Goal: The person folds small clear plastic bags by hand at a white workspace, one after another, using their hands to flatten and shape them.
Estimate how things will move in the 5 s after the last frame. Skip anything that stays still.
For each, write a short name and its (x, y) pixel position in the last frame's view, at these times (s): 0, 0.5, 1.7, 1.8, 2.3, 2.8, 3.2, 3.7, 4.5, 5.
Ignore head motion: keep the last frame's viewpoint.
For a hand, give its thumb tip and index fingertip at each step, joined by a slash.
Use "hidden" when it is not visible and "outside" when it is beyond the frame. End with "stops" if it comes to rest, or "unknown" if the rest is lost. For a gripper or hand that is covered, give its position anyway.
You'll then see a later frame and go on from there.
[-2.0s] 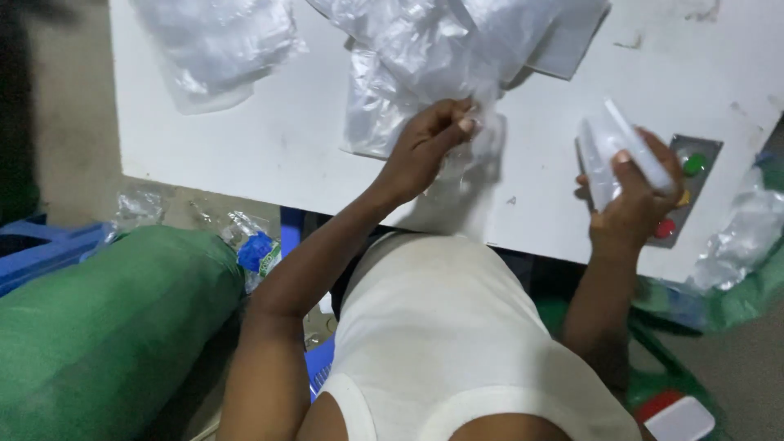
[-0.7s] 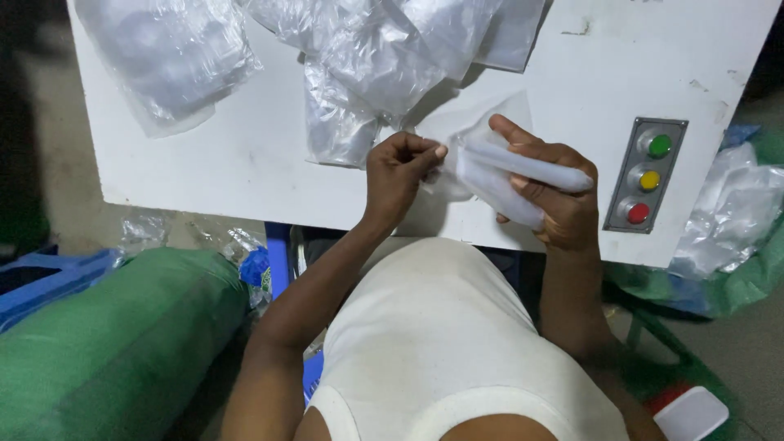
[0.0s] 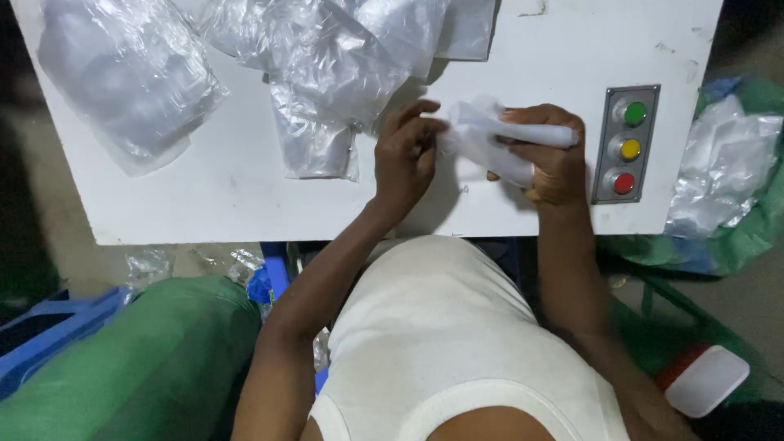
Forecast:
folded stack of clear plastic bags: (505, 141) (476, 99) (487, 140) (495, 120) (478, 158) (458, 192) (456, 205) (422, 133) (430, 104) (461, 142)
small clear plastic bag: (472, 132) (466, 87) (492, 140) (499, 120) (478, 152) (457, 189) (456, 205) (422, 133) (430, 104) (461, 142)
left hand: (435, 134)/(437, 129) (467, 121)/(466, 116) (443, 160)/(447, 115) (436, 146)/(449, 89) (450, 127)/(457, 129) (449, 164)/(449, 159) (445, 183)/(434, 175) (413, 148)/(396, 116) (419, 129)/(415, 119) (457, 120)/(461, 118)
right hand: (500, 147)/(504, 124) (486, 116)/(488, 103) (405, 142)/(425, 82) (424, 106)/(439, 50) (486, 183)/(488, 164) (466, 158)/(468, 155) (458, 182)/(467, 180) unknown

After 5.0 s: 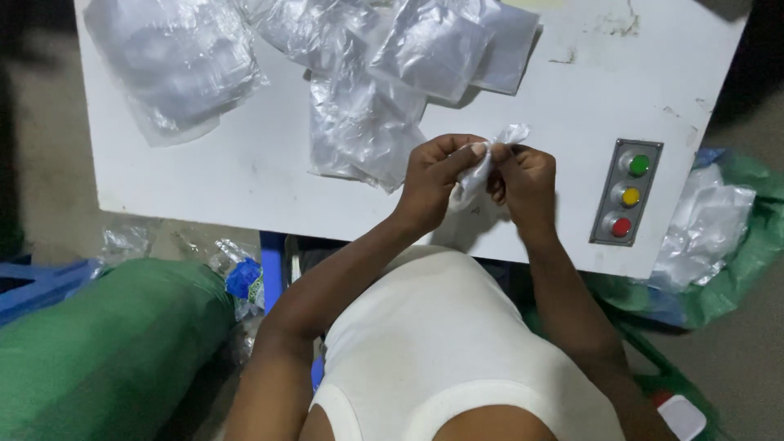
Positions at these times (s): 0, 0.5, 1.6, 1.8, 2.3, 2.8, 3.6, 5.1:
folded stack of clear plastic bags: (480, 169) (478, 39) (442, 17) hidden hidden hidden hidden hidden
small clear plastic bag: (480, 169) (478, 39) (442, 17) hidden hidden hidden hidden hidden
bunch of clear plastic packets: (361, 132) (361, 132) (350, 125) (374, 36) (405, 38) stops
stack of clear plastic bags: hidden hidden hidden hidden outside outside (410, 166) (435, 168)
stack of clear plastic bags: hidden hidden hidden hidden outside outside (561, 52) (561, 52)
left hand: (488, 148)/(490, 146) (398, 153)/(388, 116) (348, 153)/(323, 136) (368, 72)/(332, 48) outside outside (405, 142)/(401, 124) (431, 155)/(420, 147)
right hand: (493, 144)/(492, 173) (479, 76)/(481, 54) (518, 88)/(520, 79) (517, 87)/(517, 79) outside outside (470, 158)/(438, 142) (428, 180)/(455, 128)

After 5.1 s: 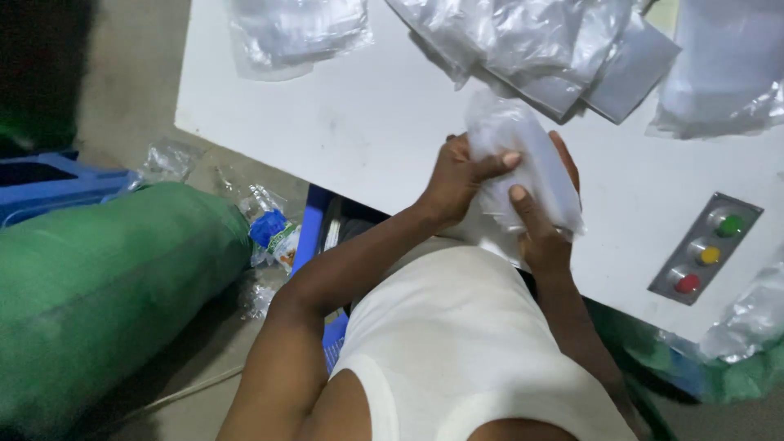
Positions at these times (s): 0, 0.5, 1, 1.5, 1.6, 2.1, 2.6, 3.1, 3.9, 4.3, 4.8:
stack of clear plastic bags: (521, 172) (556, 173) (652, 173) (533, 202) (538, 196) (496, 200) (517, 187) (506, 146) (498, 184) (489, 161) (516, 208)
small clear plastic bag: hidden hidden (484, 132) (508, 160) (510, 160) (495, 159) (517, 174) (497, 136) (499, 184) (490, 161) (517, 208)
left hand: (524, 158)/(511, 147) (289, 17)/(268, 13) (473, 129)/(463, 143) (471, 170)/(461, 159) (473, 165)/(469, 167) (475, 169)/(469, 161) (474, 161)/(504, 135) (548, 188)/(557, 178) (492, 203)/(508, 165) (490, 174)/(498, 132) (518, 170)/(527, 170)
right hand: (515, 182)/(559, 136) (554, 186)/(571, 166) (656, 191)/(677, 174) (528, 207)/(528, 184) (544, 197)/(537, 178) (502, 215)/(511, 184) (521, 194)/(505, 171) (528, 161)/(529, 166) (566, 181)/(558, 141) (488, 183)/(501, 142) (535, 214)/(544, 191)

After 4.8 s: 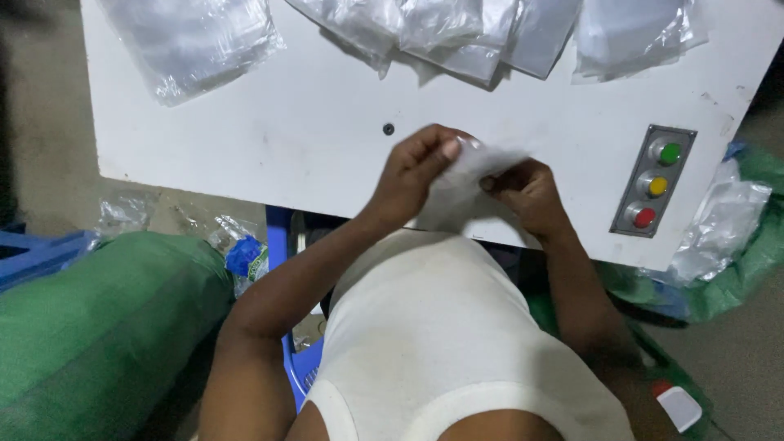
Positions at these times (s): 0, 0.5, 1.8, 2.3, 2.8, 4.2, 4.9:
stack of clear plastic bags: (468, 184) (448, 188) (443, 120) (466, 112) (459, 114) outside outside
stack of clear plastic bags: (635, 34) (635, 34) (635, 34) (635, 34) (635, 34) (614, 8) (554, 156)
small clear plastic bag: (468, 184) (448, 188) (443, 120) (466, 112) (459, 114) outside outside
left hand: (455, 147)/(465, 145) (434, 154)/(436, 154) (421, 140)/(419, 140) (442, 138)/(437, 141) (441, 136)/(439, 137) (419, 135)/(420, 136) (490, 169)/(486, 145)
right hand: (490, 185)/(493, 161) (464, 144)/(461, 143) unknown

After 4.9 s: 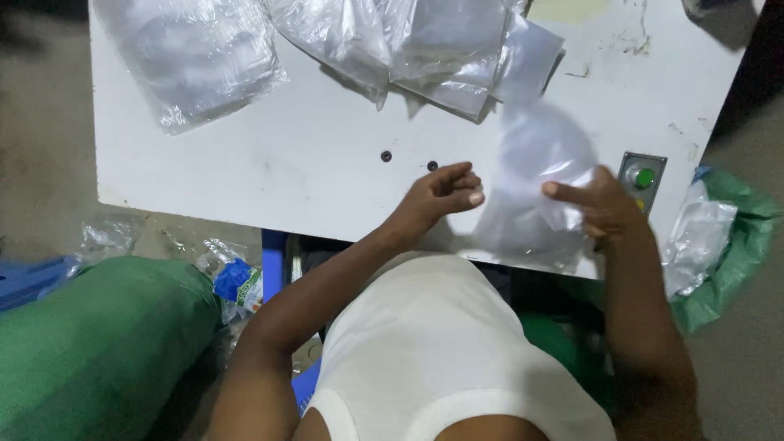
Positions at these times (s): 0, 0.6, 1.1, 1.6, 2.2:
stack of clear plastic bags: (539, 184) (420, 158) (415, 153) (440, 175) (493, 176)
left hand: (481, 196)/(475, 172) (410, 197)/(413, 192) (368, 163)/(349, 151) (367, 139)/(355, 118) (280, 108)/(284, 112)
right hand: (538, 180)/(557, 172) (447, 186)/(447, 178) (418, 176)/(421, 161) (428, 189)/(431, 165) (496, 178)/(508, 158)

